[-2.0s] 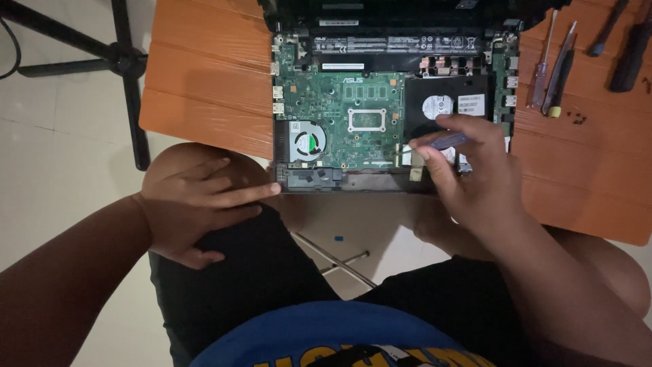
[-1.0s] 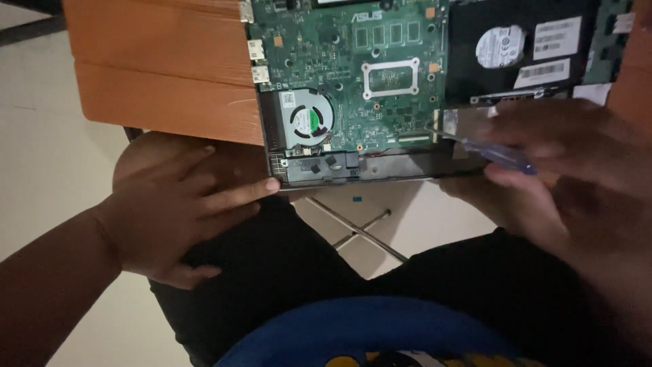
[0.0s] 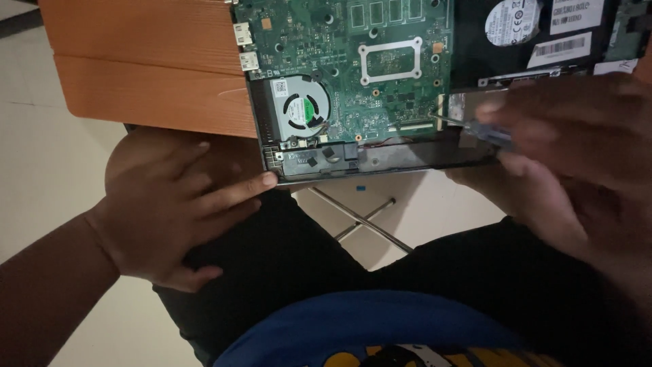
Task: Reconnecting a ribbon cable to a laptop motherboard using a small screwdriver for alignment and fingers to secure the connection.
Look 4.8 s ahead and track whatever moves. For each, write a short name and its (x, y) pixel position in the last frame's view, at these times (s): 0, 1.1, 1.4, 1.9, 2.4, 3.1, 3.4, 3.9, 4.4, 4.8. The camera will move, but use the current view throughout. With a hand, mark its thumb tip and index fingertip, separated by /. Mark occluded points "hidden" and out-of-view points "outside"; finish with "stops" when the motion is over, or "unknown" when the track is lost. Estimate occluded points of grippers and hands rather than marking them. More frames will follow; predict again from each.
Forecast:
small screwdriver with translucent purple handle: (479, 129) (477, 129) (486, 124) (490, 124) (488, 129) (489, 130) (491, 127) (491, 128) (490, 128) (494, 136)
right hand: (460, 174)/(509, 124) (481, 159)/(511, 119) (467, 184)/(518, 104) (514, 131)/(535, 102) (498, 143)/(524, 113) (501, 138)/(520, 116) (493, 133)/(531, 109) (512, 129)/(522, 108) (491, 138)/(514, 113) (501, 142)/(501, 117)

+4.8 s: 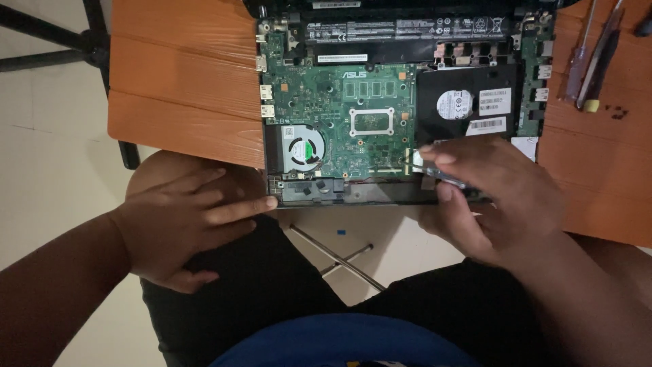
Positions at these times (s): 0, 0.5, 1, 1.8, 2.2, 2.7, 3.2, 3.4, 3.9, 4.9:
right hand: (443, 178)/(441, 160) (445, 174)/(430, 149) (461, 172)/(447, 147) (454, 169)/(459, 134) (449, 172)/(453, 141) (449, 171)/(453, 143) (445, 175)/(443, 142) (448, 173)/(446, 140) (443, 175)/(449, 135) (445, 179)/(452, 150)

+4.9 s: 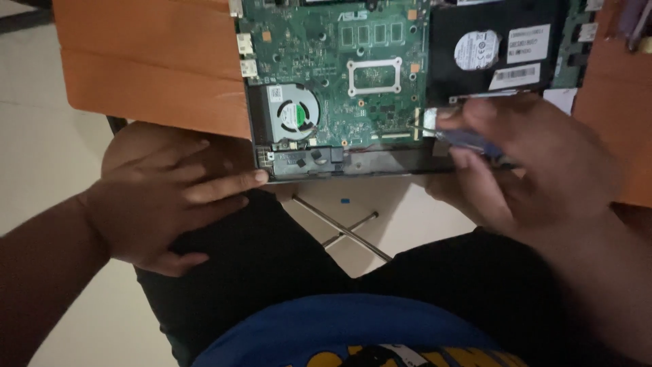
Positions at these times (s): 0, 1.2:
right hand: (463, 146)/(476, 110) (442, 149)/(484, 118)

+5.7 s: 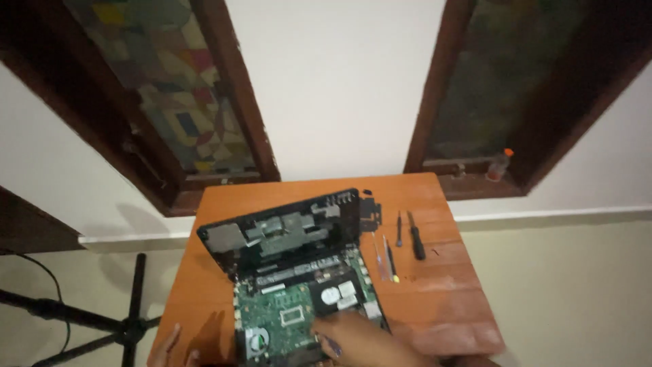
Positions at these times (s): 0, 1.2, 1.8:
small screwdriver with translucent purple handle: (332, 347) (315, 326) (322, 303)
left hand: (181, 346)/(176, 322) (213, 258)/(232, 258) (209, 255)/(227, 255)
right hand: (327, 353)/(314, 345) (301, 323)/(300, 324) (313, 300)/(310, 300)

